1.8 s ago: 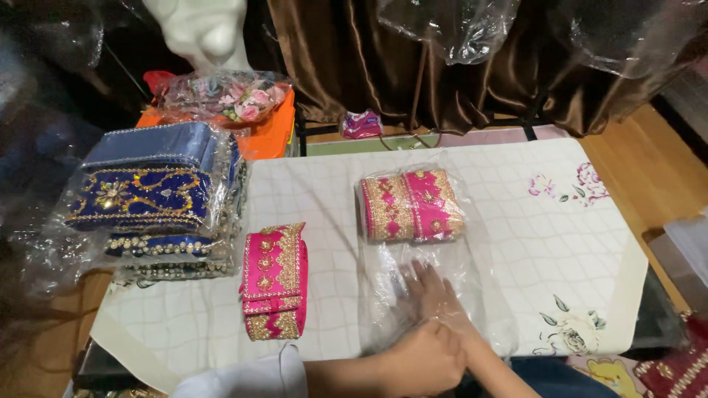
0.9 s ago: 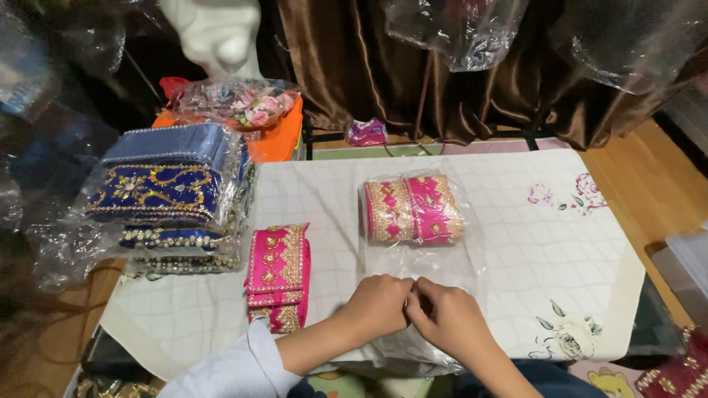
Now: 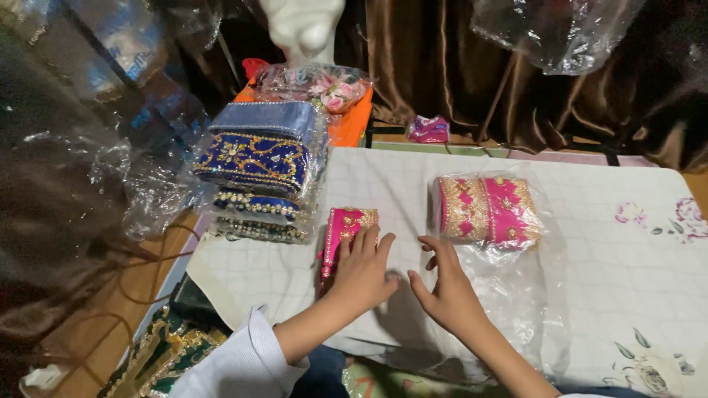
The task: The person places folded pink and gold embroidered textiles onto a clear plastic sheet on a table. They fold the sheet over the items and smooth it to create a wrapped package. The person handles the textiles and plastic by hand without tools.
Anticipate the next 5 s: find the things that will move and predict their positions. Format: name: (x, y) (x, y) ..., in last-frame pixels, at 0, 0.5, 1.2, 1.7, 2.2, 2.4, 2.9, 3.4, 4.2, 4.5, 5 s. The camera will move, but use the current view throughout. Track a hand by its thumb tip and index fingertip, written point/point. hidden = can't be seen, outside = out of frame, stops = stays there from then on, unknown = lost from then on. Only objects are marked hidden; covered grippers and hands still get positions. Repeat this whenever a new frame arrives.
folded pink and gold textile with ribbon ties: (350, 238) (351, 242) (417, 227) (495, 232) (556, 253) (560, 266) (585, 276) (515, 272) (531, 265) (524, 279) (536, 289)
left hand: (393, 279)/(389, 234) (368, 278)/(366, 229) (401, 244)/(398, 226) (474, 258)/(478, 243) (518, 291)/(515, 269) (520, 301)/(514, 275) (505, 322)/(514, 304) (488, 273)/(491, 259) (487, 265)/(492, 261) (478, 265)/(489, 259) (534, 293)/(526, 277)
right hand: (412, 279)/(422, 239) (395, 282)/(401, 245) (443, 260)/(457, 234) (508, 285)/(487, 268) (544, 282)/(545, 264) (560, 286)/(551, 272) (605, 285)/(588, 269) (528, 272)/(517, 258) (537, 267)/(539, 249) (531, 281)/(533, 257) (531, 304)/(541, 278)

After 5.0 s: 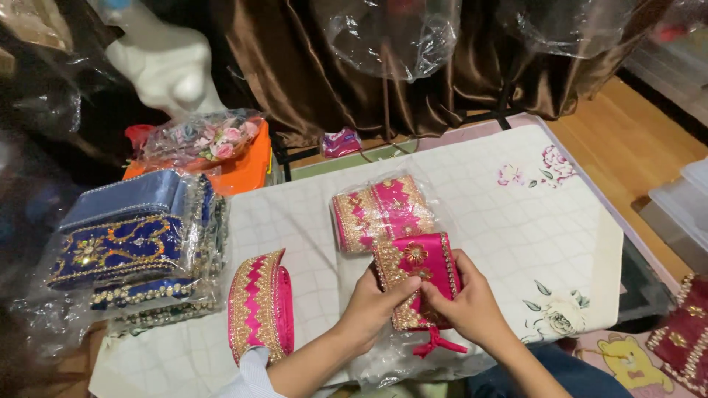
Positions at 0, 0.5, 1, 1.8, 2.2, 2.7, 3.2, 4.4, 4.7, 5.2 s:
folded pink and gold textile with ribbon ties: (418, 279) (401, 276) (376, 267) (437, 240) (415, 248) (405, 273) (395, 296) (396, 267) (390, 262) (389, 259)
clear plastic bag: (376, 260) (376, 260) (376, 260) (396, 281) (388, 279) (380, 279) (401, 265) stops
left hand: (415, 283)/(413, 267) (403, 271)/(404, 265) (386, 259)/(387, 250) (414, 360)/(400, 304) (427, 363)/(417, 303) (388, 284)/(393, 284) (380, 260)/(379, 255) (412, 310)/(416, 297) (415, 318)/(417, 304) (419, 323)/(420, 315)
right hand: (426, 290)/(430, 262) (418, 277)/(431, 243) (419, 264)/(402, 257) (462, 250)/(451, 238) (453, 257)/(441, 243) (443, 280)/(430, 264) (435, 301)/(426, 273) (396, 301)/(390, 296) (388, 287)/(379, 288) (399, 273)/(395, 286)

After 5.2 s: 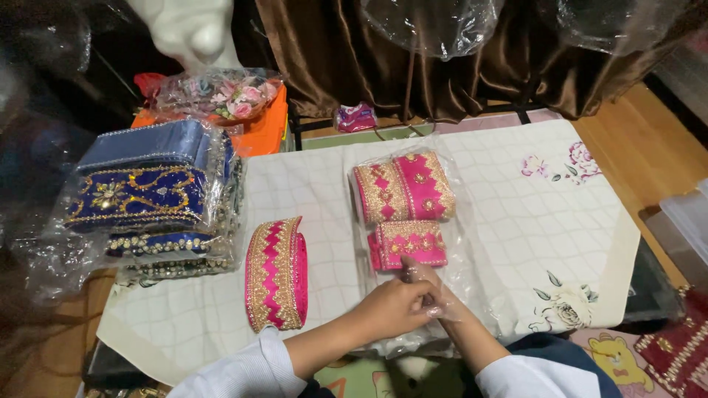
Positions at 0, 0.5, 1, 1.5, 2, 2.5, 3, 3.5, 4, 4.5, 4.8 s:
rolled pink and gold zigzag textile: (277, 274) (277, 274) (277, 274) (277, 274) (275, 279) (287, 284) (302, 287) (342, 217) (435, 213) (446, 215) (457, 216)
clear plastic bag: (420, 252) (428, 259) (436, 277) (405, 281) (490, 331) stops
left hand: (434, 313)/(436, 305) (420, 307)/(421, 286) (400, 297)/(409, 278) (367, 276)/(370, 256) (284, 261)/(262, 242) (295, 273)/(259, 268) (300, 275)/(295, 281) (346, 234)/(321, 208) (415, 238)/(387, 190) (428, 246)/(402, 189) (427, 249)/(396, 184)
right hand: (407, 259)/(401, 272) (401, 320)/(408, 320) (394, 293)/(389, 306) (379, 249)/(369, 244) (331, 260)/(331, 249) (320, 291)/(317, 283) (326, 291)/(324, 286) (362, 240)/(382, 218) (447, 226)/(461, 192) (452, 231)/(462, 195) (474, 222)/(469, 194)

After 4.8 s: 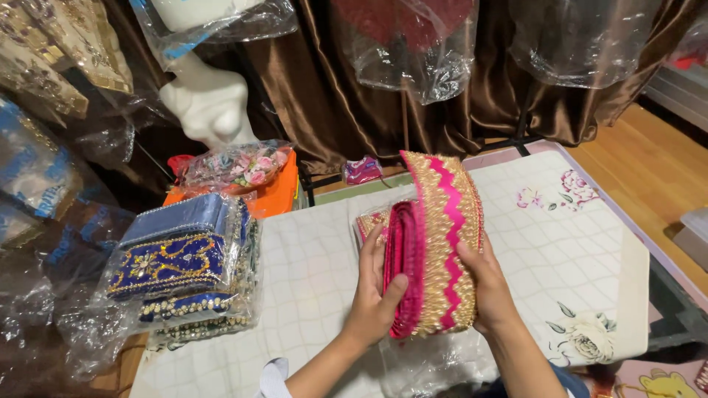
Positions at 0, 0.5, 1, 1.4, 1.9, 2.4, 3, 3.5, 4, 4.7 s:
rolled pink and gold zigzag textile: (434, 248) (438, 247) (465, 255) (473, 265) (475, 241) (459, 245) (480, 270) (482, 271) (475, 281) (463, 285)
left hand: (410, 280)/(381, 225) (440, 298)/(401, 232) (448, 307)/(419, 240) (464, 307)/(434, 237) (456, 305)/(414, 236) (451, 296)/(401, 234) (463, 313)/(439, 245) (465, 326)/(440, 251) (463, 330)/(439, 252) (456, 326)/(423, 246)
right hand: (460, 251)/(456, 226) (464, 256)/(472, 220) (503, 253)/(545, 207) (512, 248)/(492, 233) (533, 241)/(510, 224) (484, 258)/(496, 214) (513, 278)/(523, 229) (519, 271)/(511, 240) (514, 271)/(496, 259) (509, 276)/(478, 253)

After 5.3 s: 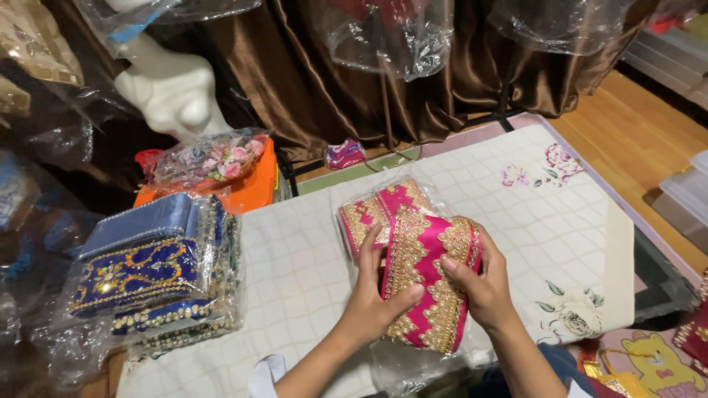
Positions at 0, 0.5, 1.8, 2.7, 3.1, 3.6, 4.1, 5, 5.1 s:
rolled pink and gold zigzag textile: (429, 281) (395, 280) (438, 273) (459, 287) (457, 289) (447, 298) (448, 270) (492, 259) (494, 266)
clear plastic bag: (404, 356) (404, 356) (404, 356) (404, 356) (404, 356) (404, 356) (404, 356) (360, 317) (366, 315)
left hand: (419, 287)/(375, 222) (380, 267)/(356, 227) (427, 293)/(391, 237) (425, 292)/(392, 220) (434, 279)/(416, 226) (416, 274)/(411, 242) (426, 292)/(395, 229) (449, 335)/(415, 301) (454, 344)/(421, 302)
right hand: (447, 266)/(446, 228) (419, 257)/(421, 211) (460, 244)/(448, 234) (508, 239)/(481, 234) (506, 244)/(480, 237) (492, 246)/(466, 243) (501, 238)/(472, 236) (555, 234)/(527, 222) (557, 237)/(529, 227)

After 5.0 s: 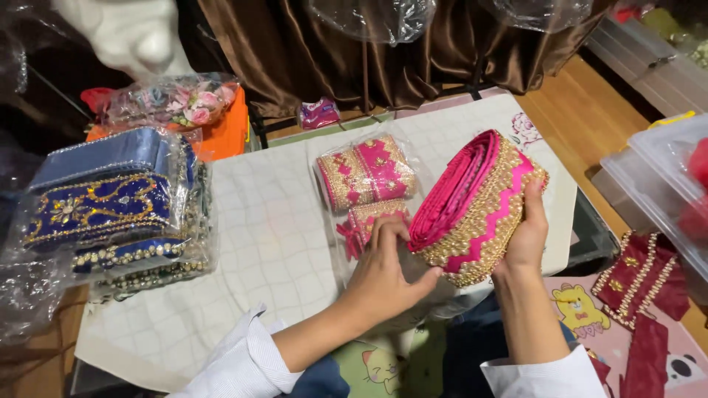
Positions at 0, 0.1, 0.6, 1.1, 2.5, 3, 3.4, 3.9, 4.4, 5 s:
rolled pink and gold zigzag textile: (476, 208) (477, 214) (485, 234) (519, 257) (424, 298) (424, 260) (428, 251) (417, 238) (393, 229) (395, 217)
clear plastic bag: (378, 227) (379, 229) (389, 227) (392, 220) (401, 216) (399, 216) (402, 216) (400, 216) (399, 221) (403, 216)
left hand: (436, 270)/(407, 239) (438, 279)/(411, 242) (405, 262)/(411, 250) (389, 255)/(403, 235) (412, 236)/(408, 229) (410, 249)/(411, 239) (399, 252)/(404, 240) (387, 265)/(404, 247) (412, 286)/(418, 276) (427, 277)/(425, 256)
right hand: (538, 183)/(512, 175) (539, 186)/(512, 179) (543, 202)/(514, 191) (495, 230)/(462, 229) (442, 249)/(423, 261) (458, 238)/(438, 232) (464, 231)/(444, 224) (452, 235)/(435, 231) (414, 221)/(420, 227) (415, 213)/(439, 225)

